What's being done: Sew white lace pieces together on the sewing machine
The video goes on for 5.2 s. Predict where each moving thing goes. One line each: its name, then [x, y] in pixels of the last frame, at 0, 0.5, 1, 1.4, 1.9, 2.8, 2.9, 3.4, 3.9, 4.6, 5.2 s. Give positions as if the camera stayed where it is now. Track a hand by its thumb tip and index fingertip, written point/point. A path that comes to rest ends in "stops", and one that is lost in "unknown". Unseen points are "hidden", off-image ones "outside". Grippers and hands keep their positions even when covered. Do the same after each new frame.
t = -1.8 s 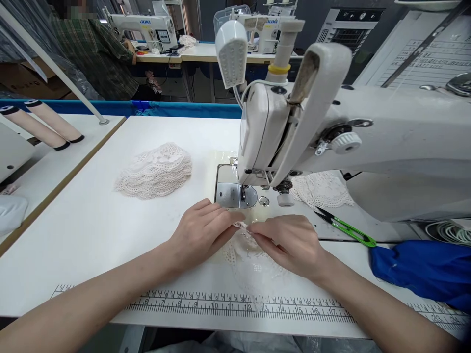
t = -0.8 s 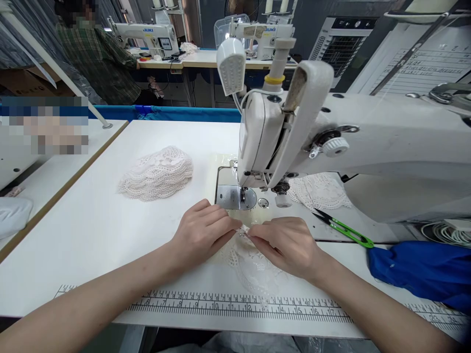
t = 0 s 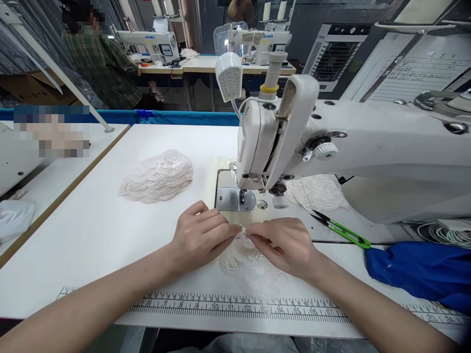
white lace piece: [250, 267] [249, 267] [249, 266] [249, 265] [247, 263] [273, 284] [264, 269] [264, 258] [262, 244] [257, 234] [255, 225]
left hand: [236, 226]/[237, 229] [236, 227]/[239, 230] [236, 226]/[238, 232] [237, 226]/[242, 224] [236, 224]/[239, 226] [241, 242]/[241, 246] [237, 229]/[238, 227] [242, 238]/[246, 225] [245, 235]/[246, 218] [246, 231]/[247, 215] [246, 230]/[245, 213]
right hand: [254, 231]/[250, 234] [254, 232]/[251, 237] [253, 231]/[248, 230] [251, 230]/[248, 228] [250, 229]/[243, 222] [250, 235]/[253, 244] [249, 222]/[248, 227] [256, 216]/[248, 213] [252, 212]/[248, 201] [253, 208]/[248, 197] [254, 207]/[249, 194]

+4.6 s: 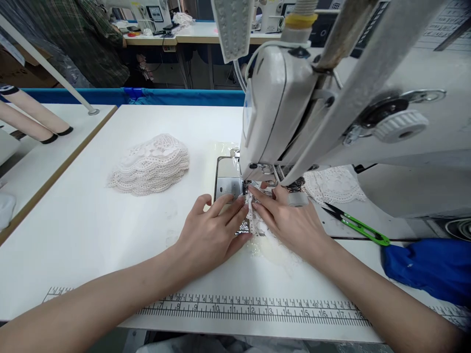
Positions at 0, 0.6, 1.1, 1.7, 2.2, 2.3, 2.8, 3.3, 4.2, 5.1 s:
white lace piece: [262, 231] [260, 221] [261, 209] [260, 195] [259, 197] [259, 198] [259, 196] [258, 191] [258, 188] [258, 186]
left hand: [249, 229]/[251, 210] [249, 227]/[248, 207] [239, 219]/[247, 206] [246, 194]/[247, 201] [248, 228]/[250, 213] [249, 231]/[250, 212] [249, 228]/[249, 209] [249, 224]/[248, 209] [246, 215]/[248, 204] [242, 210]/[247, 200]
right hand: [257, 202]/[251, 188] [258, 200]/[252, 185] [256, 222]/[254, 209] [264, 202]/[259, 203] [263, 215]/[253, 215] [263, 215]/[251, 215] [263, 213]/[250, 213] [257, 215]/[251, 208] [254, 213]/[249, 200] [256, 206]/[252, 196]

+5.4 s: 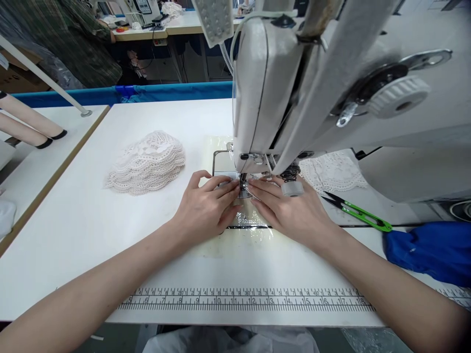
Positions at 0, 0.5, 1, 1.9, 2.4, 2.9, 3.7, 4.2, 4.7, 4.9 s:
white lace piece: [256, 177] [258, 206] [243, 207] [241, 199] [239, 194] [240, 191] [234, 191] [240, 193] [238, 198] [231, 187]
left hand: [238, 203]/[244, 192] [250, 216]/[251, 201] [225, 200]/[231, 195] [245, 219]/[247, 197] [245, 221]/[249, 195] [243, 218]/[245, 197] [235, 208]/[236, 208] [243, 196]/[243, 187] [239, 200]/[243, 200] [237, 212]/[245, 205]
right hand: [255, 198]/[254, 195] [264, 190]/[256, 187] [278, 196]/[258, 195] [275, 204]/[252, 205] [272, 204]/[250, 199] [271, 204]/[251, 201] [255, 207]/[248, 202] [254, 188]/[251, 187] [252, 197]/[248, 198] [251, 211]/[249, 210]

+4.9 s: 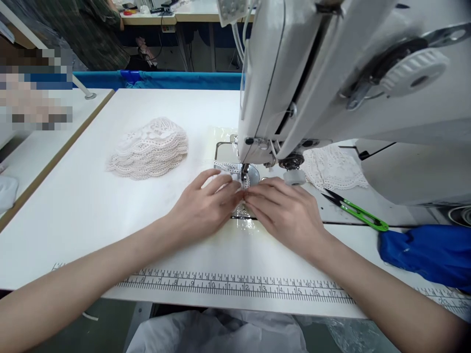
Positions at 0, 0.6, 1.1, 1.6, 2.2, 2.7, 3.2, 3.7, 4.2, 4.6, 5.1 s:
white lace piece: [233, 176] [233, 175] [232, 172] [229, 169] [229, 169] [229, 165] [227, 162] [223, 158] [217, 183] [155, 220] [124, 135]
left hand: [236, 201]/[245, 195] [234, 203]/[245, 193] [235, 198]/[246, 189] [234, 195]/[246, 186] [234, 202]/[245, 194] [234, 197]/[245, 188] [235, 197]/[244, 186] [232, 189]/[241, 175] [208, 180]/[204, 192] [159, 185]/[166, 190] [107, 106]/[119, 124]
right hand: [250, 201]/[248, 200] [250, 204]/[245, 199] [251, 201]/[247, 194] [251, 199]/[248, 192] [252, 199]/[248, 192] [252, 194]/[247, 186] [250, 196]/[246, 188] [252, 193]/[250, 186] [244, 208]/[236, 181] [181, 192]/[189, 200] [151, 121]/[159, 129]

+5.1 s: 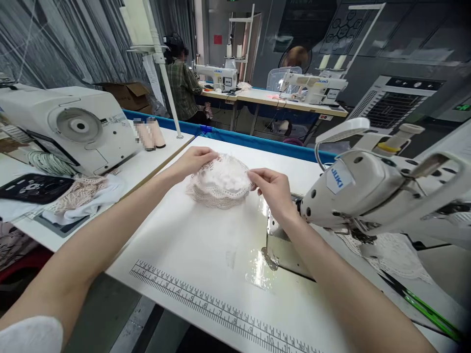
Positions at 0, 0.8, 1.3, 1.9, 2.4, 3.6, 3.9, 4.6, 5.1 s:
white lace piece: [223, 176] [233, 183] stops
white lace piece: [390, 255] [390, 255] [375, 238] [340, 295] [290, 294] [298, 280] [300, 282] [303, 286] [297, 293]
left hand: [219, 157]/[215, 166] [243, 203]/[230, 203] [314, 270]/[297, 274] [313, 279]/[315, 271] [303, 271]/[300, 258] [290, 250]/[294, 253] [291, 250]/[296, 254] [295, 258]/[313, 260] [289, 260]/[289, 248]
right hand: [249, 175]/[246, 178] [327, 267]/[315, 267] [386, 257]/[388, 264] [357, 287]/[352, 293] [327, 283]/[316, 257] [318, 263]/[309, 255] [322, 266]/[308, 259] [326, 291]/[314, 301] [308, 257]/[307, 265]

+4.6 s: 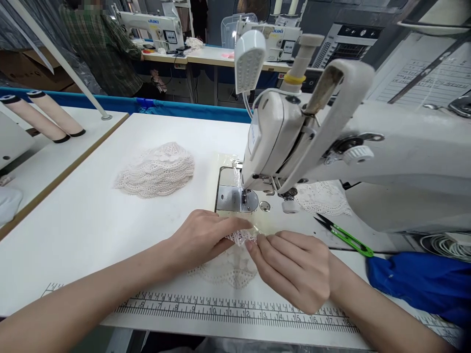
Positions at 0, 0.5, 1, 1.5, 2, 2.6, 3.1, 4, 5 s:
white lace piece: [232, 257] [235, 261] [246, 252] [244, 236] [249, 227] [248, 226] [250, 217] [256, 210] [244, 217]
left hand: [231, 229]/[247, 227] [233, 231]/[234, 219] [242, 248]/[244, 230] [245, 236]/[248, 218] [248, 232]/[247, 211] [248, 230]/[247, 210] [245, 230]/[244, 215] [248, 214]/[236, 219] [236, 237]/[249, 227]
right hand: [255, 253]/[248, 265] [248, 223]/[248, 231] [258, 219]/[243, 210] [261, 223]/[249, 210] [261, 218]/[251, 204] [263, 216]/[252, 202] [264, 214]/[256, 204] [271, 208]/[261, 210] [261, 229]/[254, 231]

